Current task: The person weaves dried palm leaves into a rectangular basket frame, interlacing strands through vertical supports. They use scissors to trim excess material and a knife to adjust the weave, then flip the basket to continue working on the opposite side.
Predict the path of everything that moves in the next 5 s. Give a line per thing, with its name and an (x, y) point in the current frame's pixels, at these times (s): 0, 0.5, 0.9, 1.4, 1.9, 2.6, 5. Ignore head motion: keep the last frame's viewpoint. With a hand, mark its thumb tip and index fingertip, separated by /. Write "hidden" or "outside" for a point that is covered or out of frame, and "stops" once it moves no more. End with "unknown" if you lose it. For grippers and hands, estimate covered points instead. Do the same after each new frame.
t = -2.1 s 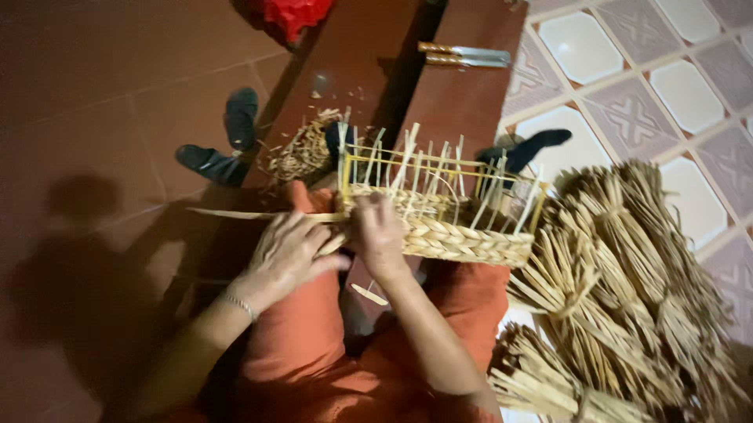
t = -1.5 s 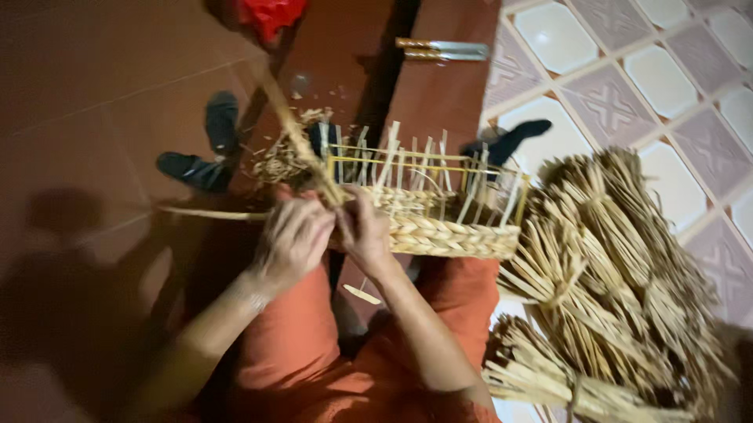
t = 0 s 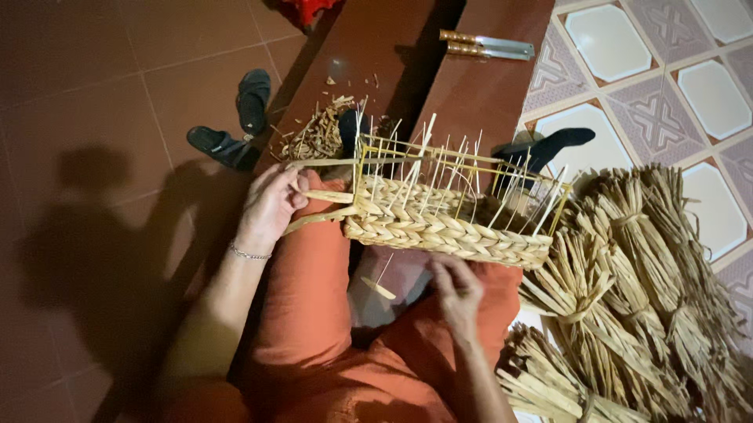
woven basket with yellow wire frame: (453, 211) (452, 200) (454, 201) (453, 201) (454, 202) (453, 199) (450, 196)
left hand: (295, 165)/(304, 163) (263, 170)/(278, 177) (354, 250)/(346, 224) (349, 198)/(346, 199) (355, 183)/(349, 175) (365, 167)/(368, 164) (347, 165)/(349, 156)
right hand: (437, 266)/(433, 261) (387, 240)/(374, 249) (389, 211)/(388, 213) (394, 204)/(410, 215) (389, 225)/(399, 239) (376, 175)/(378, 156) unknown

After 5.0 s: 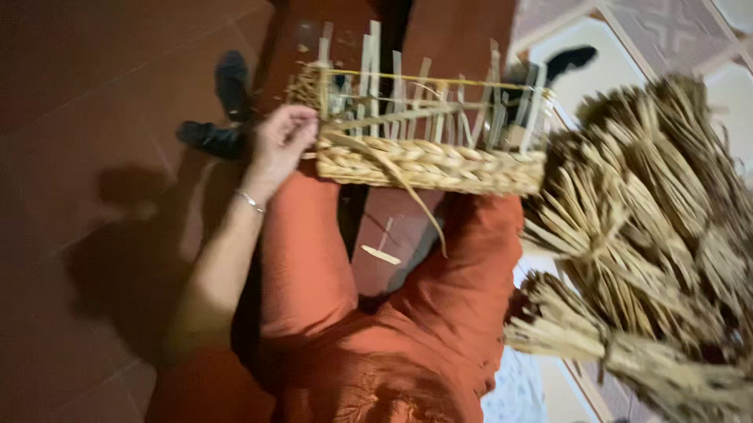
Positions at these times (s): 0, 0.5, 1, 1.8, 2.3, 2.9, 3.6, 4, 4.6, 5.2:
woven basket with yellow wire frame: (432, 141) (431, 131) (419, 128) (411, 125) (423, 127) (411, 94) (393, 131) (413, 159) (411, 163) (415, 168)
dark metal scissors: hidden (585, 288) (379, 188) (358, 159) (553, 146) (526, 176) (549, 221) (551, 249) (545, 242) (555, 224)
left hand: (319, 126)/(318, 116) (334, 149)/(330, 135) (320, 140)/(320, 136) (308, 130)/(303, 129) (323, 167)/(302, 134) (343, 143)/(324, 100) (432, 201)/(458, 188) (440, 237)/(474, 223) (439, 240)/(475, 228) (444, 251)/(473, 234)

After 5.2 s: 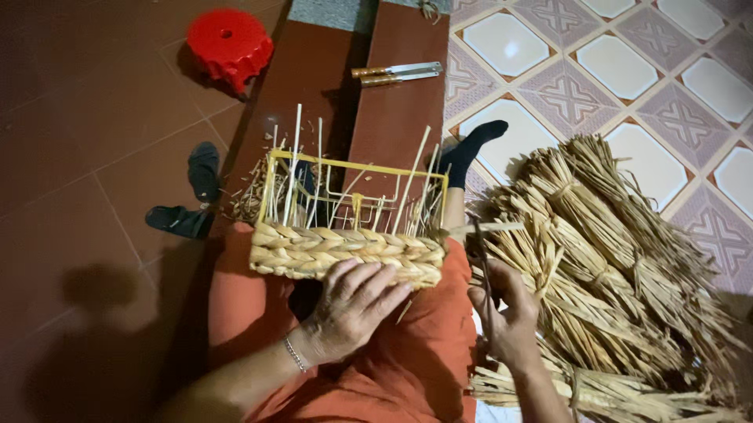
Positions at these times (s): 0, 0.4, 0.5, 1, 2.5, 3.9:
woven basket with yellow wire frame: (351, 229) (343, 249) (339, 251) (338, 261) (354, 251) (358, 243)
dark metal scissors: (484, 268) (443, 297) (439, 302) (436, 303) (458, 288) (461, 277)
left hand: (385, 301)/(405, 282) (356, 274)/(367, 262) (345, 251)/(358, 249) (354, 256)/(365, 238) (354, 193)/(339, 185) (338, 297)/(358, 244)
right hand: (467, 289)/(484, 262) (416, 299)/(439, 283) (412, 304)/(435, 286) (415, 307)/(434, 288) (435, 290)/(449, 273) (444, 275)/(456, 265)

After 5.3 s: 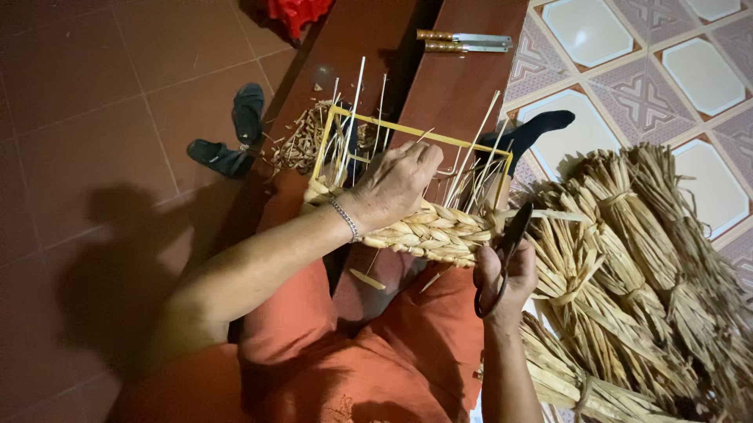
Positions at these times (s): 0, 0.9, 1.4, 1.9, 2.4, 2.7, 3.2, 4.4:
woven basket with yellow wire frame: (408, 202) (417, 189) (412, 195) (408, 189) (412, 182) (412, 180) (412, 179) (435, 155)
dark metal scissors: (506, 253) (516, 238) (515, 245) (504, 267) (434, 225) (432, 224) (430, 221) (546, 233)
left hand: (413, 169)/(425, 166) (394, 224)/(381, 157) (403, 206)/(404, 191) (421, 188)/(417, 194) (411, 180)/(411, 179) (414, 179)/(413, 178) (412, 174)/(412, 174) (403, 228)/(386, 157)
right hand: (486, 249)/(499, 241) (501, 233)/(509, 233) (498, 244)/(506, 239) (480, 274)/(508, 232) (429, 253)/(443, 205) (437, 246)/(437, 197) (423, 253)/(436, 193) (535, 220)/(530, 222)

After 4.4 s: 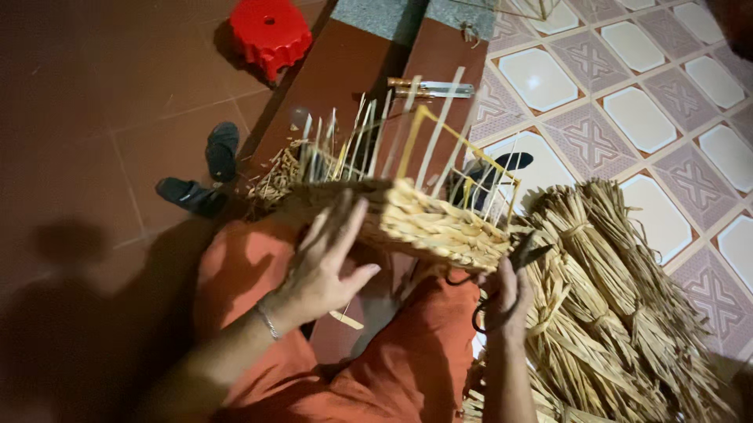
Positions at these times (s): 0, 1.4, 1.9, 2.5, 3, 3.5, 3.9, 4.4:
woven basket with yellow wire frame: (406, 200) (388, 215) (386, 219) (389, 219) (392, 217) (399, 211) stops
dark metal scissors: (513, 270) (490, 294) (484, 297) (471, 276) (472, 270) (454, 278) (433, 276) (387, 244)
left hand: (378, 272)/(359, 205) (421, 244)/(429, 236) (431, 244)/(430, 248) (427, 248)/(435, 245) (392, 263)/(394, 248) (342, 227)/(345, 221) (347, 213)/(352, 218) (350, 206)/(362, 202)
right hand: (502, 258)/(498, 259) (468, 284)/(474, 285) (467, 305)/(487, 277) (460, 300)/(479, 267) (476, 289)/(480, 254) (453, 294)/(462, 262) (426, 292)/(439, 256) (385, 266)/(391, 226)

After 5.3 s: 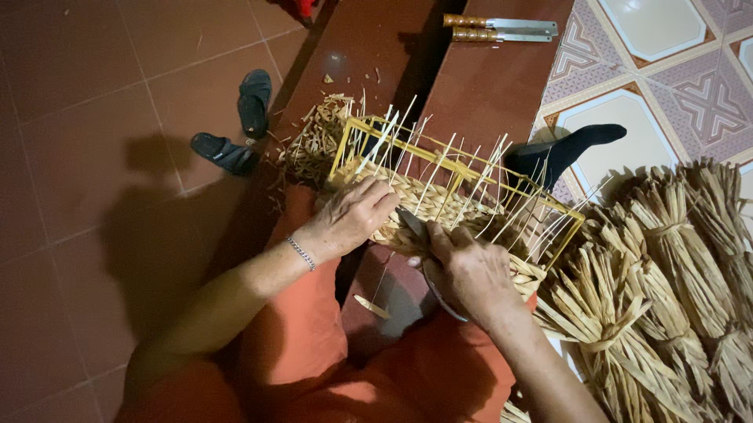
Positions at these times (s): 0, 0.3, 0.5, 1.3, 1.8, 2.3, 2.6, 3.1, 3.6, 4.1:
woven basket with yellow wire frame: (447, 211) (447, 210) (448, 210) (448, 216) (452, 187) (455, 188) stops
dark metal scissors: (426, 241) (426, 242) (426, 240) (576, 295) (596, 247) (591, 251) (551, 266) (439, 249) (435, 247) (433, 245)
left hand: (383, 209)/(393, 199) (382, 207)/(395, 195) (383, 209)/(396, 196) (348, 203)/(327, 162) (356, 190)/(341, 180) (401, 222)/(402, 215) (399, 217)/(402, 215) (396, 218)/(401, 217) (400, 223)/(403, 218) (402, 225)/(405, 222)
right hand: (423, 260)/(432, 223) (420, 261)/(435, 220) (419, 260)/(433, 216) (544, 290)/(565, 283) (564, 243)/(589, 229) (563, 250)/(585, 234) (522, 264)/(562, 247) (439, 270)/(447, 232) (453, 261)/(445, 228) (425, 263)/(441, 226)

